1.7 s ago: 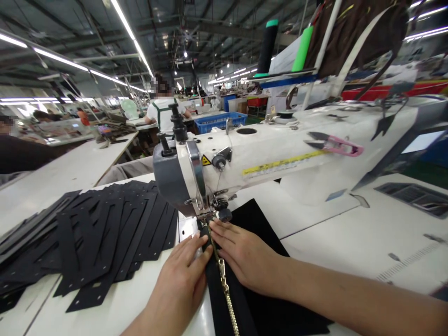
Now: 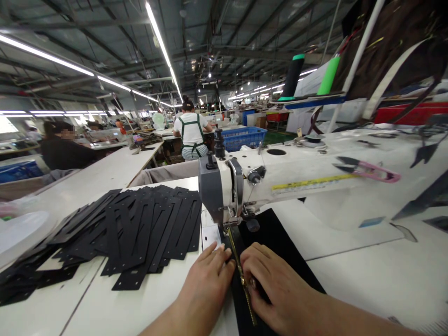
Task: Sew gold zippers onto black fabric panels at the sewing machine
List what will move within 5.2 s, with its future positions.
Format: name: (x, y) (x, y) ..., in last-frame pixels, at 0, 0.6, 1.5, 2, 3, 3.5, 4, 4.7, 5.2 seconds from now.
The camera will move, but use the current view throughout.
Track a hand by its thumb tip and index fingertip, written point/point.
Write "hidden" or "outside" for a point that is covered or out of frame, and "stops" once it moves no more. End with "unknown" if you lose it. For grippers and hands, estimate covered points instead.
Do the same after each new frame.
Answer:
black fabric panel with gold zipper and trim: (270, 266) (269, 258) (255, 241) (256, 243) (259, 239) (260, 228) (257, 228) (256, 224) (256, 224)
left hand: (231, 269)/(237, 267) (231, 269)/(238, 267) (223, 246)/(231, 247) (230, 264)/(236, 251) (225, 264)/(233, 263) (223, 244)/(232, 244) (224, 251)/(227, 245) (224, 239)/(226, 242) (224, 239)/(225, 244)
right hand: (252, 279)/(244, 286) (245, 271)/(233, 250) (235, 236)/(229, 239) (236, 236)/(236, 235) (249, 270)/(232, 251) (243, 251)/(228, 237) (241, 247)/(229, 237) (237, 242)/(229, 237) (237, 241)/(229, 237)

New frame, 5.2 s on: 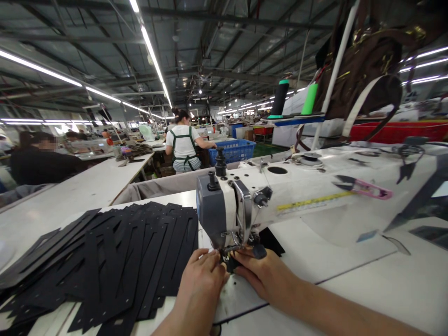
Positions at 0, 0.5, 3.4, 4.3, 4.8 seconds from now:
black fabric panel with gold zipper and trim: (259, 245) (259, 245) (292, 299) (283, 302) (279, 299)
left hand: (226, 266)/(227, 273) (226, 265)/(225, 271) (230, 290)/(236, 283) (229, 279)/(234, 272) (228, 277)/(233, 274)
right hand: (240, 268)/(231, 263) (240, 265)/(229, 261) (262, 226)/(264, 225) (244, 272)/(235, 262) (245, 274)/(230, 262)

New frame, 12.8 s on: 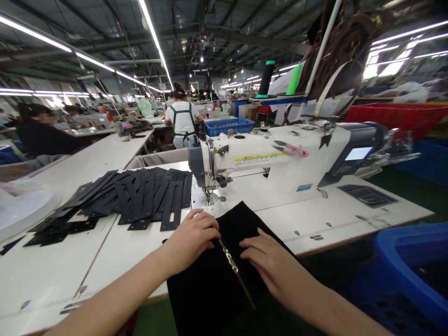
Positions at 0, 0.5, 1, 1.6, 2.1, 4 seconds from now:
black fabric panel with gold zipper: (227, 271) (220, 262) (278, 224) (250, 240) (250, 232) (250, 231)
black slotted zipper trim strip: (172, 203) (172, 203) (172, 203) (172, 203) (172, 203) (199, 230)
left hand: (211, 241)/(220, 240) (214, 260)/(217, 263) (218, 202)/(223, 203) (236, 259)/(222, 217) (233, 252)/(221, 208) (186, 251)/(200, 238)
right hand: (260, 263)/(242, 265) (255, 273)/(252, 272) (306, 270)/(289, 263) (245, 200)/(249, 202) (249, 192)/(250, 192) (227, 222)/(216, 210)

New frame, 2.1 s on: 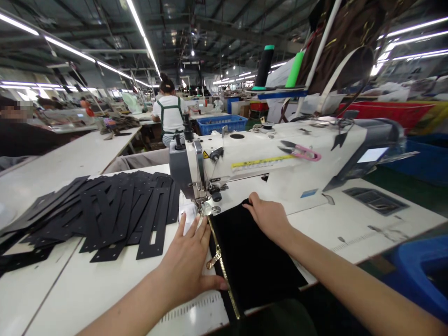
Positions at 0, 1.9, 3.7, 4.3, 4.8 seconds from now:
black fabric panel with gold zipper: (252, 257) (251, 257) (245, 242) (238, 231) (234, 220)
black slotted zipper trim strip: (154, 221) (183, 270) (226, 239) (207, 233) (203, 222)
left hand: (231, 291)/(215, 225) (169, 293)/(187, 272) (197, 249)/(208, 240) (198, 234)/(207, 228) (197, 228)/(204, 223)
right hand: (247, 203)/(249, 202) (222, 244)/(208, 228) (220, 257)/(212, 226) (220, 242)/(203, 223) (220, 233)/(201, 217)

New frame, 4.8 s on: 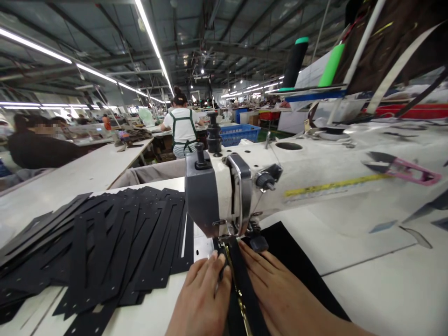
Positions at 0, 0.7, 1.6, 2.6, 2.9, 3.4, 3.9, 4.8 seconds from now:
black fabric panel with gold zipper: (280, 275) (278, 276) (279, 275) (298, 308) (289, 288) (277, 266) (265, 266) (273, 270)
black slotted zipper trim strip: (240, 294) (239, 293) (239, 294) (243, 316) (241, 300) (233, 274) (231, 277) (240, 282)
left hand: (223, 286)/(232, 274) (225, 287)/(232, 277) (224, 276)/(234, 269) (218, 296)/(235, 286) (219, 282)/(234, 276) (214, 260)/(227, 257) (215, 293)/(231, 258) (225, 292)/(240, 273)
right hand: (258, 293)/(226, 263) (253, 289)/(225, 263) (251, 295)/(224, 261) outside outside (251, 316)/(234, 311) (237, 276)/(232, 268) (241, 246)/(240, 248)

